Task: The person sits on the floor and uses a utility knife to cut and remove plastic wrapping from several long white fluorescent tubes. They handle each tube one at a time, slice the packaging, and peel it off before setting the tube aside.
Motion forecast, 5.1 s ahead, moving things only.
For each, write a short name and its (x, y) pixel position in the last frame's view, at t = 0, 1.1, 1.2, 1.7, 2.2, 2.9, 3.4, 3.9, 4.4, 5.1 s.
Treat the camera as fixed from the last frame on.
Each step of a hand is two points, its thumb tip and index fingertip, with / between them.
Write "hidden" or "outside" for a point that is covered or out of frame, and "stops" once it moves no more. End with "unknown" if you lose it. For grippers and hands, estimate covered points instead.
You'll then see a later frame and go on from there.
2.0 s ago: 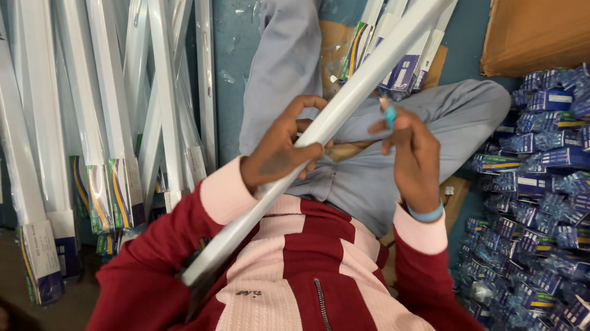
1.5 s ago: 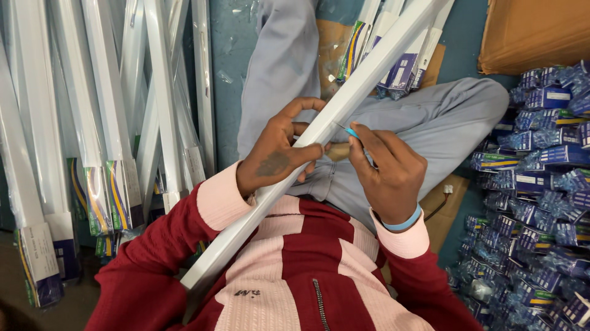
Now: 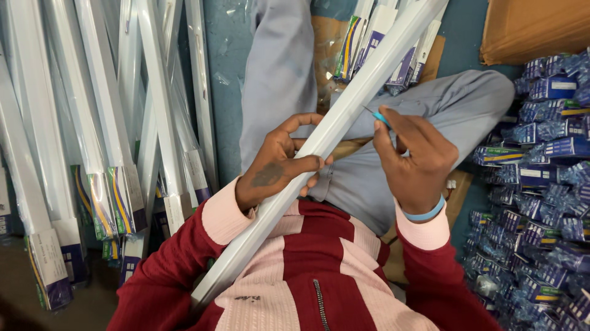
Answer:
blue utility knife: (385, 122) (385, 104) (375, 97) (368, 94) (375, 106) (376, 123) (369, 103) (352, 101) (353, 95) (383, 54)
long white wrapped tube light: (348, 107) (326, 98) (328, 97) (335, 100) (337, 103) (317, 100) (321, 108) (326, 108) (324, 111) (328, 107)
left hand: (321, 162)/(327, 120) (309, 154)/(314, 109) (310, 156)/(316, 110) (313, 161)/(320, 111) (316, 161)/(324, 115) (308, 144)/(305, 107) (314, 152)/(313, 116) (313, 152)/(318, 120) (314, 154)/(319, 125) (314, 157)/(317, 129)
right hand: (379, 122)/(386, 107) (372, 100)/(378, 85) (368, 98)/(371, 83) (364, 94)/(364, 83) (371, 106)/(373, 96) (363, 122)/(367, 112) (340, 108)/(331, 111) (320, 116)/(311, 118) (320, 122)/(313, 118) (354, 66)/(340, 81)

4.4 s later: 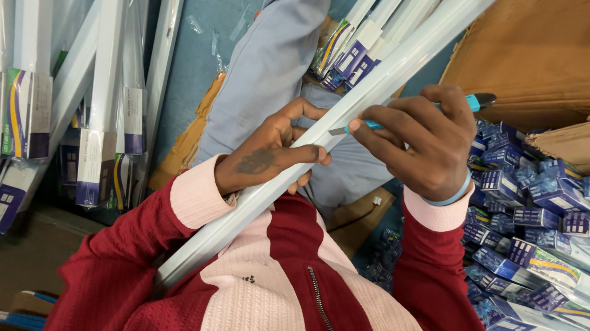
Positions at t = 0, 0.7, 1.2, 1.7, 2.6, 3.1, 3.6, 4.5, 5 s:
blue utility knife: (410, 116) (448, 89) (453, 96) (425, 115) (421, 122) (464, 96) (437, 100) (356, 125) (366, 114)
long white wrapped tube light: (345, 113) (350, 110) (352, 107) (346, 108) (351, 111) (351, 112) (347, 105) (344, 96) (342, 96)
left hand: (322, 154)/(328, 123) (320, 157)/(323, 126) (318, 150)/(325, 122) (317, 149)/(323, 121) (318, 152)/(324, 124) (320, 155)/(324, 126) (320, 141)/(325, 118) (332, 94)/(322, 95) (336, 116)/(339, 96)
right hand: (357, 128)/(354, 121) (410, 86)/(391, 94) (413, 91)/(398, 101) (386, 115)/(373, 120) (380, 126)/(367, 128) (412, 91)/(406, 101) (421, 96)/(427, 90) (361, 86)/(346, 91) (368, 80)/(352, 88)

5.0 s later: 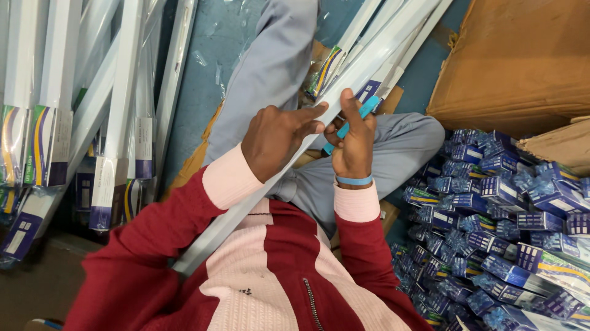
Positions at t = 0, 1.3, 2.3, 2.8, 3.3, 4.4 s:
blue utility knife: (351, 124) (353, 129) (333, 137) (334, 128) (323, 141) outside
long white wrapped tube light: (327, 109) (328, 107) (318, 103) (315, 95) (310, 109) (377, 21)
left hand: (322, 127)/(324, 109) (310, 130)/(311, 111) (303, 124)/(296, 112) (298, 128)/(297, 111) (285, 115)/(293, 146) (272, 152)/(271, 117)
right hand: (350, 92)/(337, 101) (347, 97)/(338, 113) (317, 106)/(314, 115) (319, 99)/(315, 100) (302, 115)/(311, 122) outside

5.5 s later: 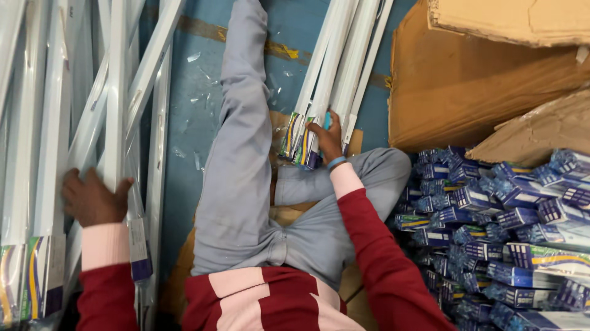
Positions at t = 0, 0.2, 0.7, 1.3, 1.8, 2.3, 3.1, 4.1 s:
blue utility knife: (327, 122) (319, 110) (305, 102) (277, 123) (249, 173) (283, 170) (294, 214) (291, 209)
long white wrapped tube light: (332, 51) (326, 46) (314, 41) (231, 117) stops
long white wrapped tube light: (117, 64) (111, 65) (108, 67) (222, 136) (199, 171) (201, 185) (190, 213) (203, 213)
left hand: (133, 176)/(90, 159) (127, 185)/(96, 171) (135, 202)/(118, 193) (218, 231)/(211, 205) (227, 214)/(208, 176) (232, 228)/(226, 189) (227, 219)/(233, 201) (244, 221)/(248, 201)
right hand: (302, 116)/(322, 100) (301, 98)/(303, 100) (299, 104)/(303, 106) (241, 119)/(263, 87) (231, 189)/(222, 161) (291, 148)/(272, 135) (281, 214)/(283, 196) (285, 206)/(285, 194)

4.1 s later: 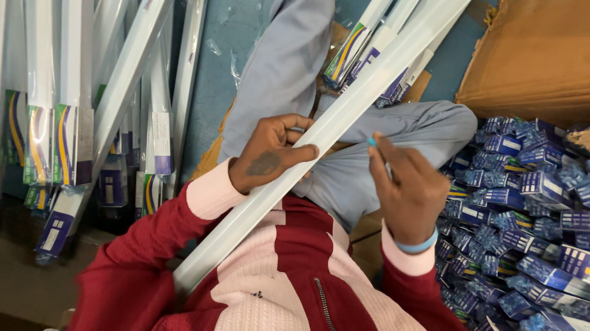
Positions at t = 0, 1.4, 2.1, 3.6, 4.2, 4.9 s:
blue utility knife: (380, 154) (399, 137) (433, 109) (419, 128) (439, 153) (450, 131)
long white wrapped tube light: (337, 120) (351, 123) (357, 122) (349, 123) (347, 125) (337, 121)
left hand: (315, 151)/(321, 131) (327, 159)/(332, 142) (327, 162)/(333, 145) (319, 156)/(330, 139) (318, 160)/(328, 138) (317, 142)/(325, 125)
right hand: (371, 149)/(380, 135) (378, 146)/(350, 141) (404, 114)/(380, 112) (388, 126)/(391, 115) (418, 129)/(413, 130) (436, 111)/(447, 109)

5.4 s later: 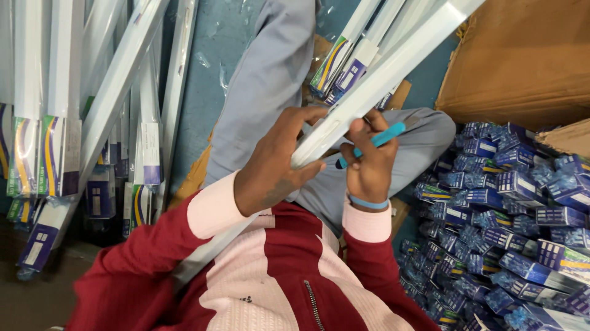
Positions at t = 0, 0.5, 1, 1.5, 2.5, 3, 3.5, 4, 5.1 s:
blue utility knife: (376, 143) (383, 126) (339, 144) (324, 160) (321, 174) (342, 144) (329, 126) (331, 125) (389, 69)
long white wrapped tube light: (337, 123) (326, 121) (299, 118) (305, 107) (299, 114) (311, 123) (300, 118) (304, 116) outside
left hand: (322, 165)/(322, 109) (301, 169)/(302, 138) (275, 152)/(295, 118) (280, 146)/(300, 105) (283, 131)/(308, 110) (305, 151)/(316, 117) (281, 125)/(286, 122) (281, 101)/(280, 102) (272, 138)/(264, 74)
right hand: (361, 123)/(360, 109) (368, 102)/(366, 92) (338, 149)/(337, 132) (322, 155)/(318, 142) (313, 158)/(300, 146) (350, 107)/(333, 103) (312, 100)/(318, 102) (311, 104)/(319, 104) (390, 59)/(372, 43)

